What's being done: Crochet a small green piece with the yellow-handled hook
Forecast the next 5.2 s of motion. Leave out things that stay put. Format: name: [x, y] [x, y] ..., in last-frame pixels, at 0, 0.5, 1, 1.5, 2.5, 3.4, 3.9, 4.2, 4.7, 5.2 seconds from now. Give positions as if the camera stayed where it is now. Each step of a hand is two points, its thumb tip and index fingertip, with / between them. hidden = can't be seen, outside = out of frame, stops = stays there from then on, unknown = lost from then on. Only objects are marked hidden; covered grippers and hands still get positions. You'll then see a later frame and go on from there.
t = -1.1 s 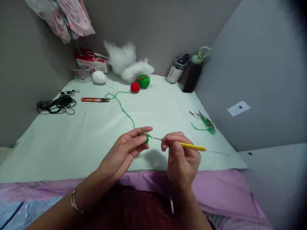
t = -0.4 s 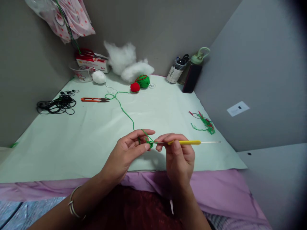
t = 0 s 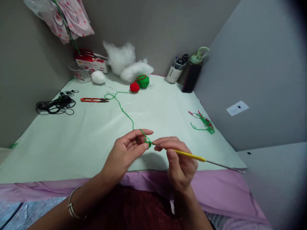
yellow-handled crochet hook: [188, 155] [181, 167] [156, 177] [182, 153] [180, 141] [182, 143] [187, 160] [188, 161] [189, 153] [184, 169]
left hand: [151, 143]/[153, 133] [152, 142]/[150, 127] [152, 144]/[150, 126] [156, 147]/[156, 133] [150, 142]/[155, 130] [151, 142]/[153, 129] [152, 144]/[152, 132] [153, 146]/[152, 132] [151, 142]/[152, 132] [152, 143]/[151, 133]
right hand: [166, 148]/[158, 148] [161, 155]/[153, 150] [149, 153]/[143, 148] [162, 145]/[155, 142] [170, 138]/[163, 139] [171, 141]/[164, 142] [165, 152]/[158, 149] [167, 152]/[160, 149] [172, 148]/[164, 147] [163, 158]/[157, 151]

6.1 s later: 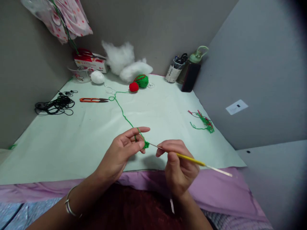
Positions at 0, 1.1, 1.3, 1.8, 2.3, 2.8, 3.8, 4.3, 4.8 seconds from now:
yellow-handled crochet hook: [188, 158] [184, 147] [185, 151] [188, 155] [185, 154] [186, 157] [180, 149] [180, 142] [166, 177]
left hand: [149, 141]/[149, 130] [150, 140]/[151, 131] [150, 140]/[151, 132] [149, 140]/[150, 134] [150, 141]/[147, 141] [150, 143]/[147, 144] [151, 143]/[148, 124] [150, 142]/[144, 121] [153, 147]/[142, 122]
right hand: [167, 150]/[160, 147] [168, 142]/[163, 140] [169, 145]/[162, 143] [170, 148]/[163, 146] [168, 148]/[161, 146] [165, 150]/[157, 149] [162, 143]/[158, 143] [169, 140]/[162, 143] [151, 155]/[145, 150]

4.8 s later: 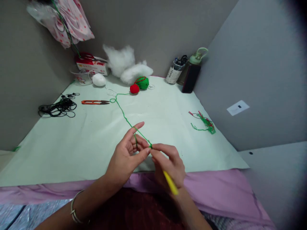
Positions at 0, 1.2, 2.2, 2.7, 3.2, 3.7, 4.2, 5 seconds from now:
yellow-handled crochet hook: [168, 179] [174, 148] [180, 146] [186, 149] [167, 179] [180, 156] [178, 152] [188, 155]
left hand: [155, 149]/[143, 123] [154, 147]/[153, 135] [153, 146]/[152, 132] [150, 145]/[153, 135] [155, 147]/[152, 131] [156, 147]/[155, 135] [152, 144]/[154, 135] [150, 144]/[154, 137]
right hand: [153, 157]/[147, 152] [157, 144]/[153, 144] [166, 143]/[160, 143] [172, 147]/[164, 147] [152, 155]/[145, 150] [161, 148]/[154, 145] [162, 146]/[155, 146] [170, 151]/[163, 149]

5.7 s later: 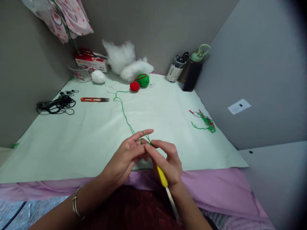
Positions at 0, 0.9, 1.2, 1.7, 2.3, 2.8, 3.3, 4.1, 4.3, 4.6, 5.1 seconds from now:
yellow-handled crochet hook: [161, 174] [177, 152] [181, 145] [187, 158] [178, 172] [187, 152] [184, 157] [182, 168] [185, 164] [178, 152] [195, 144]
small green crochet piece: [150, 144] [151, 146] [150, 146] [150, 147] [150, 145] [149, 147] [147, 146] [148, 145] [145, 145] [150, 148] [139, 138]
left hand: [152, 142]/[152, 130] [154, 142]/[154, 133] [151, 143]/[152, 133] [151, 143]/[153, 135] [153, 145]/[151, 134] [150, 143]/[151, 130] [146, 146]/[147, 133] [149, 143]/[147, 127] [146, 143]/[146, 128] [153, 148]/[154, 135] [144, 137]/[146, 128]
right hand: [151, 155]/[146, 148] [160, 145]/[153, 144] [167, 141]/[160, 141] [168, 151]/[160, 149] [159, 157]/[151, 150] [169, 146]/[162, 146] [167, 150]/[160, 149] [163, 157]/[159, 152] [166, 155]/[161, 152] [161, 146]/[155, 146] [181, 140]/[174, 141]

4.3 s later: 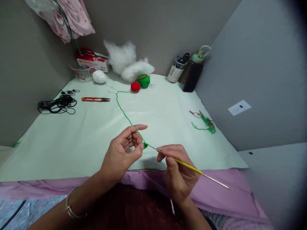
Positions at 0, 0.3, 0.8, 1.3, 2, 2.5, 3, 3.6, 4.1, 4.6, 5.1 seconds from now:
yellow-handled crochet hook: [185, 164] [178, 153] [195, 145] [186, 150] [186, 157] [185, 151] [185, 150] [186, 152] [184, 150] [169, 174] [174, 140]
small green crochet piece: [145, 145] [151, 148] [140, 138] [147, 143] [148, 145] [150, 146] [150, 145] [149, 145] [150, 148] [152, 152] [151, 146]
left hand: [146, 144]/[147, 128] [153, 149]/[154, 135] [144, 138]/[146, 128] [150, 138]/[147, 138] [150, 141]/[148, 141] [153, 142]/[150, 141] [152, 142]/[146, 142] [151, 142]/[147, 141] [153, 145]/[148, 145] [154, 145]/[156, 133] [155, 138]/[151, 139]
right hand: [166, 155]/[162, 153] [161, 146]/[155, 146] [181, 141]/[174, 142] [168, 144]/[162, 143] [165, 149]/[160, 148] [166, 145]/[162, 144] [168, 144]/[162, 144] [167, 146]/[161, 146] [165, 146]/[161, 147] [154, 154]/[151, 147] [158, 137]/[153, 137]

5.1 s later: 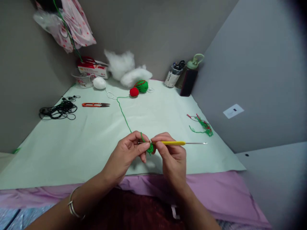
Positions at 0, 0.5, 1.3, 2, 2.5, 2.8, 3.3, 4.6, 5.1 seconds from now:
yellow-handled crochet hook: [172, 143] [161, 117] [148, 113] [148, 117] [145, 120] [144, 122] [146, 119] [147, 121] [145, 120]
small green crochet piece: [150, 149] [146, 116] [142, 107] [147, 110] [144, 110] [144, 113] [146, 109] stops
left hand: [154, 142]/[150, 143] [149, 109]/[145, 113] [146, 103]/[144, 109] [149, 110]/[143, 112] [149, 114]/[143, 113] [147, 116]/[145, 115] [147, 110]/[148, 113] [147, 111]/[146, 115] [147, 109]/[145, 113]
right hand: [157, 140]/[152, 140] [151, 121]/[151, 126] [151, 110]/[150, 116] [150, 104]/[150, 107] [147, 106]/[149, 110] [148, 108]/[150, 113] [148, 110]/[145, 111] [146, 106]/[147, 113] [146, 111]/[145, 115]

